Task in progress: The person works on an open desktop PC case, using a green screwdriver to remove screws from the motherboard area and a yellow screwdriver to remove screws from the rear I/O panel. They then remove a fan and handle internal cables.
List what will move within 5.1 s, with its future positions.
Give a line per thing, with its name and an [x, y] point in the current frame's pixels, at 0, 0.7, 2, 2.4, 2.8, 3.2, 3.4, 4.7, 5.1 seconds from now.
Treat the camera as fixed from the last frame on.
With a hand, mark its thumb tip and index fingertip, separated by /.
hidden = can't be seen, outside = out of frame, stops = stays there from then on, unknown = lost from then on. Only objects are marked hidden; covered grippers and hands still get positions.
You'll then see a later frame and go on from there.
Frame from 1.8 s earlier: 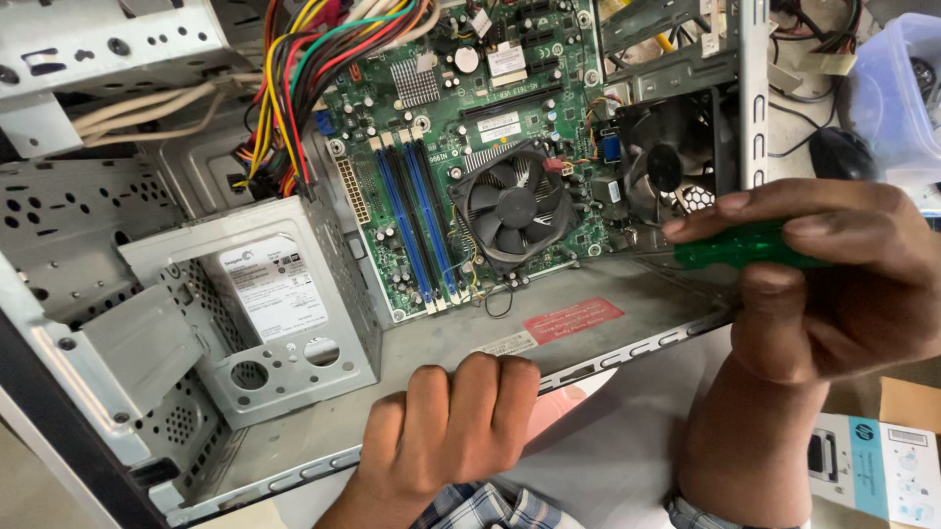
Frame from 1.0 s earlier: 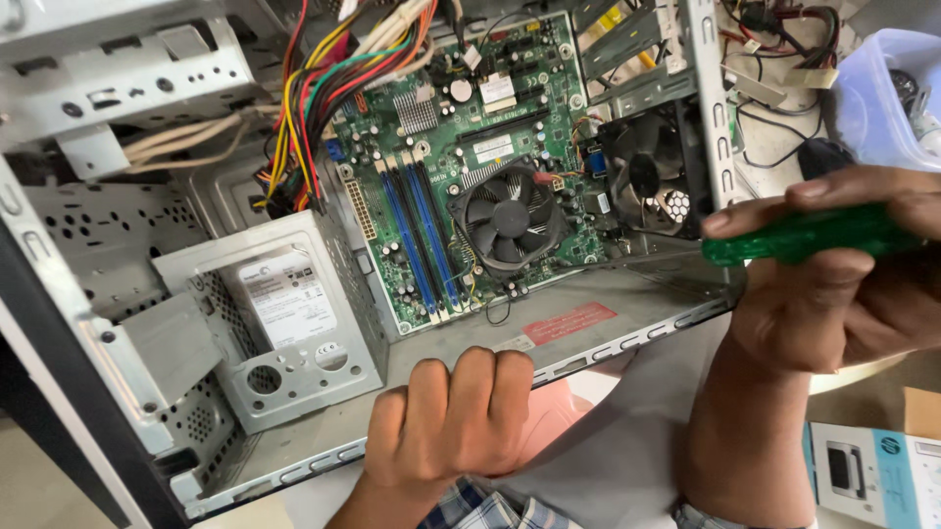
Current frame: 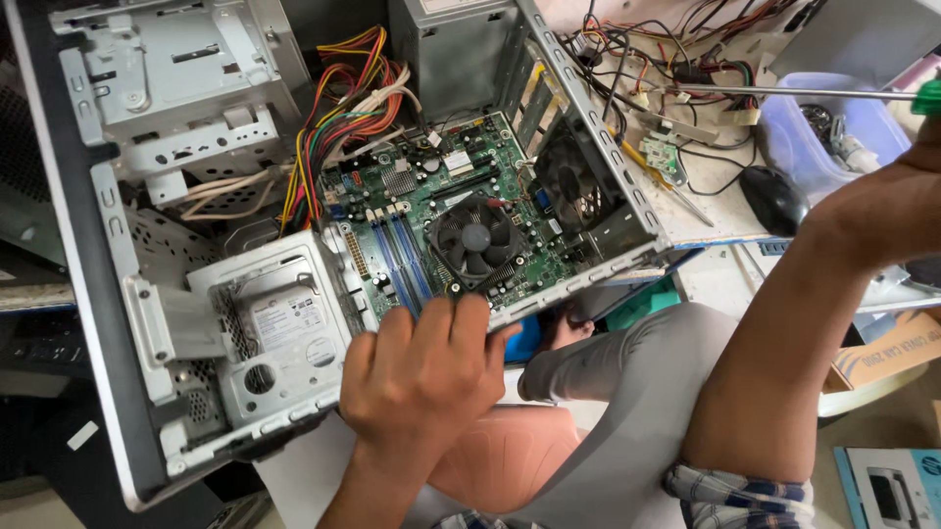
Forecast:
open desktop PC case: [346, 198] [355, 203] [358, 208] [364, 222] [369, 219] [375, 228] [378, 226] [357, 175] [366, 215]
green-handled screwdriver: [923, 97] [780, 136] [535, 203] [447, 274] [411, 336] [409, 347] [409, 349] [319, 405] [327, 360]
left hand: [501, 311]/[460, 337] [528, 322]/[477, 315] [452, 327]/[380, 329] [374, 378]/[383, 366] [390, 393]/[394, 372] [405, 386]/[393, 376] [407, 383]/[395, 377] [392, 399]/[369, 395] [429, 396]/[373, 408]
right hand: outside [833, 100]/[853, 91] [615, 178]/[595, 190] [489, 281]/[483, 245] [430, 375]/[441, 366] [431, 397]/[433, 363] [433, 397]/[433, 368] [283, 396]/[223, 374] [286, 330]/[280, 301]

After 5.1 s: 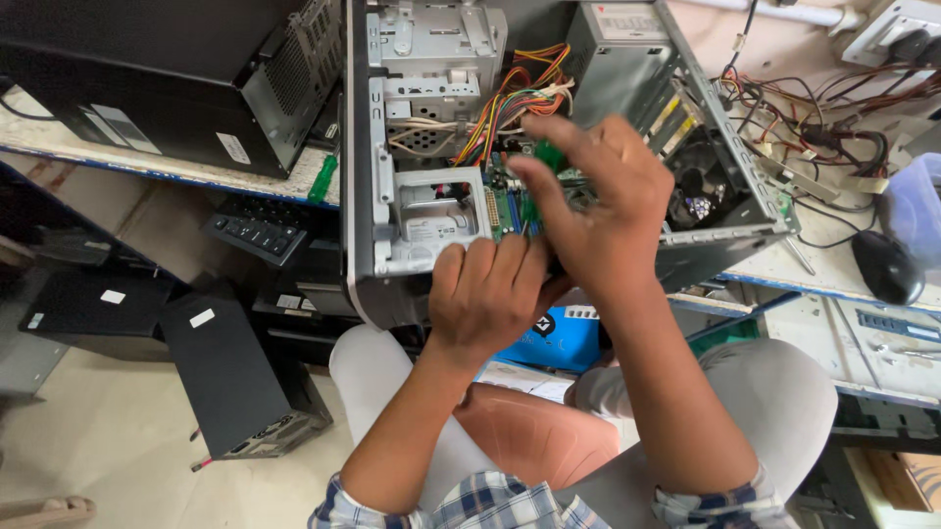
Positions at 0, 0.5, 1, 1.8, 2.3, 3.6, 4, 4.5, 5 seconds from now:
open desktop PC case: [537, 154] [548, 178] [552, 169] [552, 169] [552, 169] [552, 169] [552, 169] [552, 169] [555, 179]
green-handled screwdriver: [537, 184] [545, 195] [541, 174] [553, 186] [552, 193] [569, 191] [665, 141] [736, 132] [673, 161]
left hand: [576, 256]/[528, 263] [584, 259]/[535, 249] [534, 198]/[533, 163] [571, 220]/[538, 192] [563, 228]/[539, 208] [539, 194]/[546, 140] [484, 186]/[516, 117] [535, 214]/[532, 178] [576, 277]/[515, 255]
right hand: [514, 162]/[534, 125] [523, 167]/[539, 140] [532, 175]/[538, 132] [563, 166]/[555, 138] [563, 177]/[552, 153] [589, 140]/[576, 119] [763, 94]/[743, 71] [862, 110]/[851, 76] [754, 106]/[749, 88]

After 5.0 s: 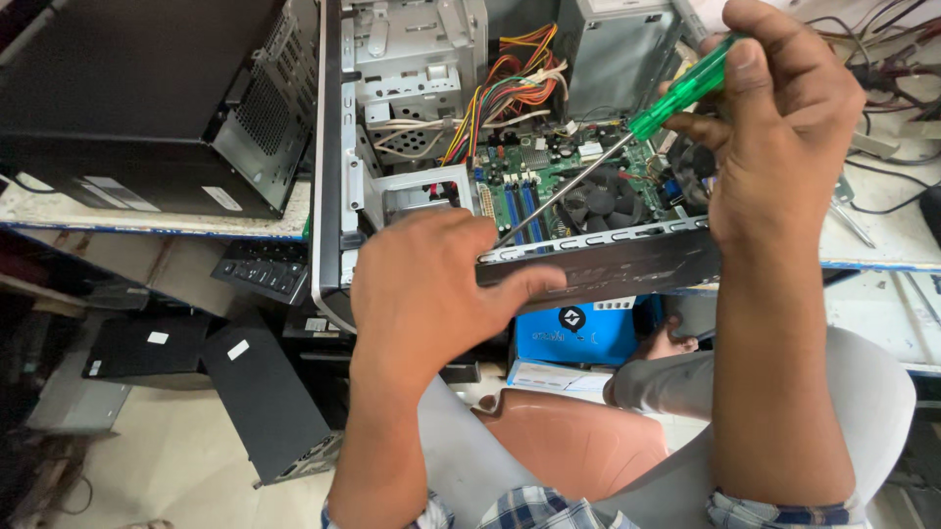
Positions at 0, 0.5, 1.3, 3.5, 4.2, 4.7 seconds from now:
open desktop PC case: [522, 162] [493, 157] [503, 161] [551, 180] [565, 191] [579, 168]
green-handled screwdriver: [647, 123] [604, 152] [540, 224] outside outside outside
left hand: [548, 276]/[478, 260] [492, 295]/[472, 294] [465, 292]/[468, 312] [544, 333]/[494, 296] [563, 321]/[496, 308] [536, 267]/[458, 272]
right hand: [734, 42]/[727, 20] [672, 149]/[700, 122] [577, 245]/[584, 219] outside outside outside

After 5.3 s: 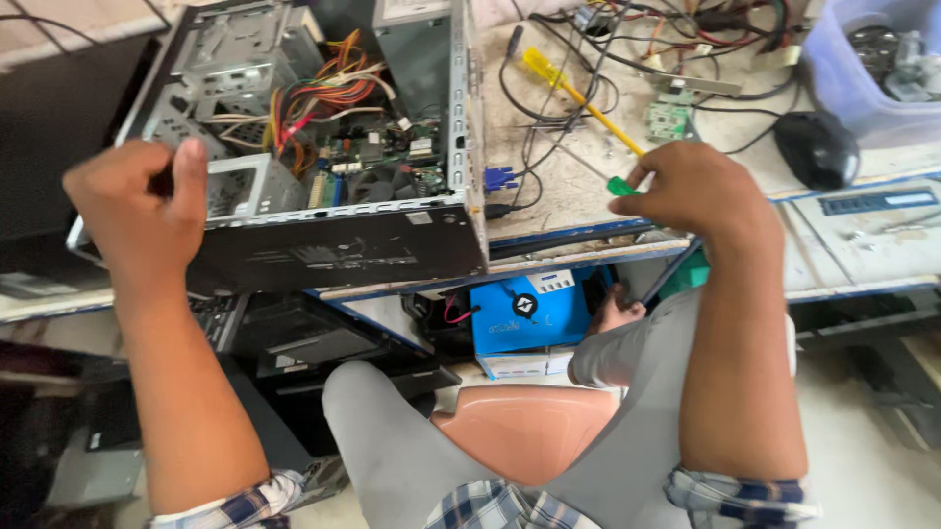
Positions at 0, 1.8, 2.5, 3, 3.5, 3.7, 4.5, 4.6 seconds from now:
open desktop PC case: [301, 147] hidden [272, 146] [273, 146] [266, 151] [271, 146] stops
green-handled screwdriver: [617, 185] [612, 194] [612, 194] [612, 194] [705, 151] [612, 154] [596, 156] [596, 156]
yellow screwdriver: [600, 118] [638, 107] [627, 94] [585, 115] [585, 115] [585, 115] [609, 111] [617, 96]
right hand: [615, 209]/[638, 183] [668, 116]/[668, 104] [657, 106]/[661, 104] [577, 191]/[601, 174] [629, 164]/[635, 153] [559, 165]/[562, 154] [633, 114]/[637, 110] [641, 99]/[644, 97]

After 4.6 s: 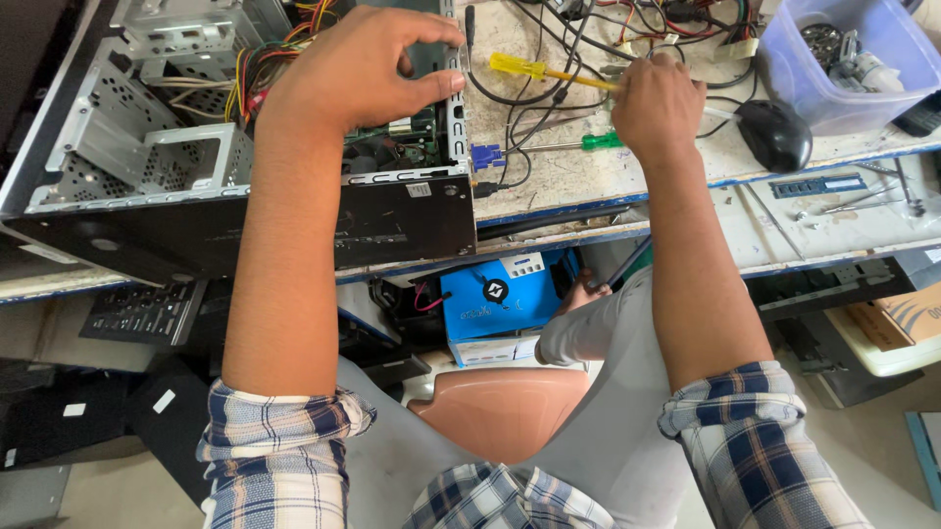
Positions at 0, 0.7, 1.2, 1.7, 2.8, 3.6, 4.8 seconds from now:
open desktop PC case: [265, 125] [261, 120] [263, 122] [258, 118] [273, 117] [274, 116] [278, 112]
yellow screwdriver: [606, 85] [655, 91] [664, 107] [786, 45] [641, 53] [649, 47] [651, 45]
left hand: [461, 88]/[456, 35] [457, 91]/[454, 39] [458, 91]/[455, 41] [457, 87]/[454, 38] [431, 74]/[456, 38] stops
right hand: [625, 90]/[628, 88] [665, 93]/[673, 82] [683, 111]/[698, 119] [781, 11]/[780, 12] [619, 42]/[603, 62] [621, 34]/[607, 62] [623, 33]/[612, 63]

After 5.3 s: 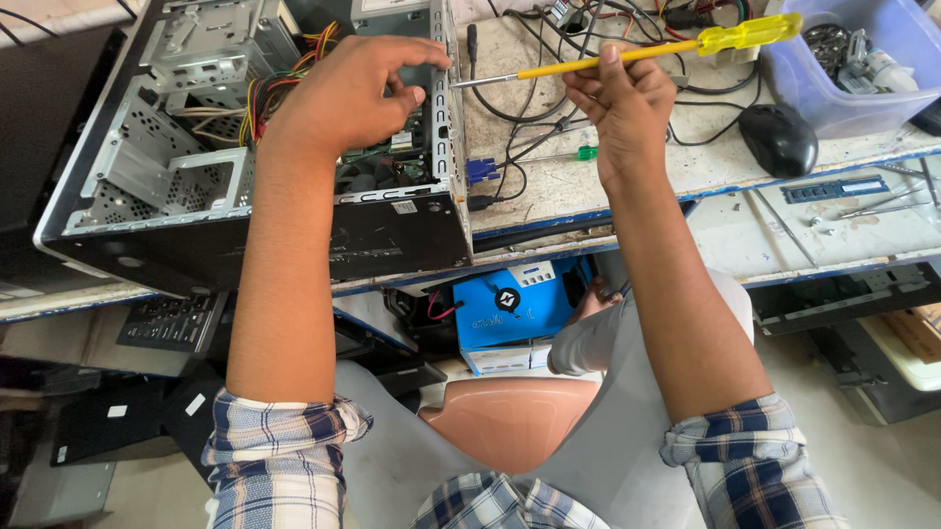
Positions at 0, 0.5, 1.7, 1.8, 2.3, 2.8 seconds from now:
left hand: [422, 97]/[446, 60] [441, 76]/[446, 64] [481, 38]/[478, 48] [474, 26]/[471, 37] [462, 15]/[448, 25] [459, 24]/[408, 68]
right hand: [611, 49]/[601, 56] [615, 45]/[604, 61] [676, 41]/[668, 30] [676, 42]/[666, 27] [671, 41]/[661, 50] [678, 42]/[670, 56]

